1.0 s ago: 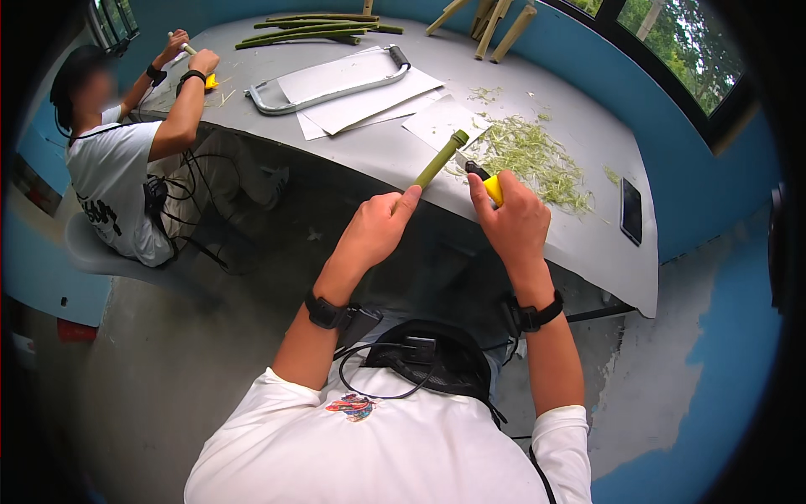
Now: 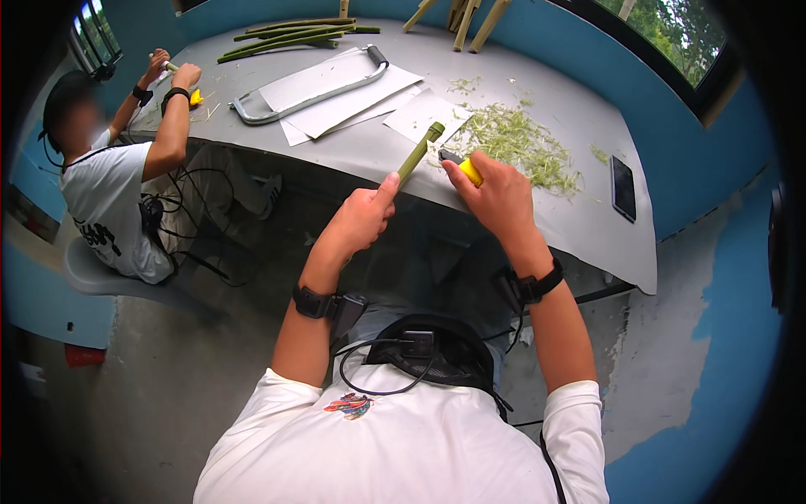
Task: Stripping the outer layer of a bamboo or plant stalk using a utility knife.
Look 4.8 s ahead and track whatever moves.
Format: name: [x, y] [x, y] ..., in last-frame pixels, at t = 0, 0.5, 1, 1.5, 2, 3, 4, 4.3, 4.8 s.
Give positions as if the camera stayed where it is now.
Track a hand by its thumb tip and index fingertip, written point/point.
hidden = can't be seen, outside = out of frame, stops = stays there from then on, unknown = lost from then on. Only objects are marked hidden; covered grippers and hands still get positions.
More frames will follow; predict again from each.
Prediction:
left hand: [398, 174]/[379, 218] [396, 177]/[374, 220] [387, 188]/[369, 233] [400, 180]/[386, 227] [409, 178]/[394, 225] [401, 179]/[384, 224] stops
right hand: [447, 169]/[478, 183] [447, 167]/[478, 182] [457, 156]/[488, 172] [457, 167]/[488, 182] [457, 169]/[489, 184] [454, 166]/[485, 182] [461, 161]/[491, 179] [445, 179]/[479, 191] [449, 169]/[480, 186]

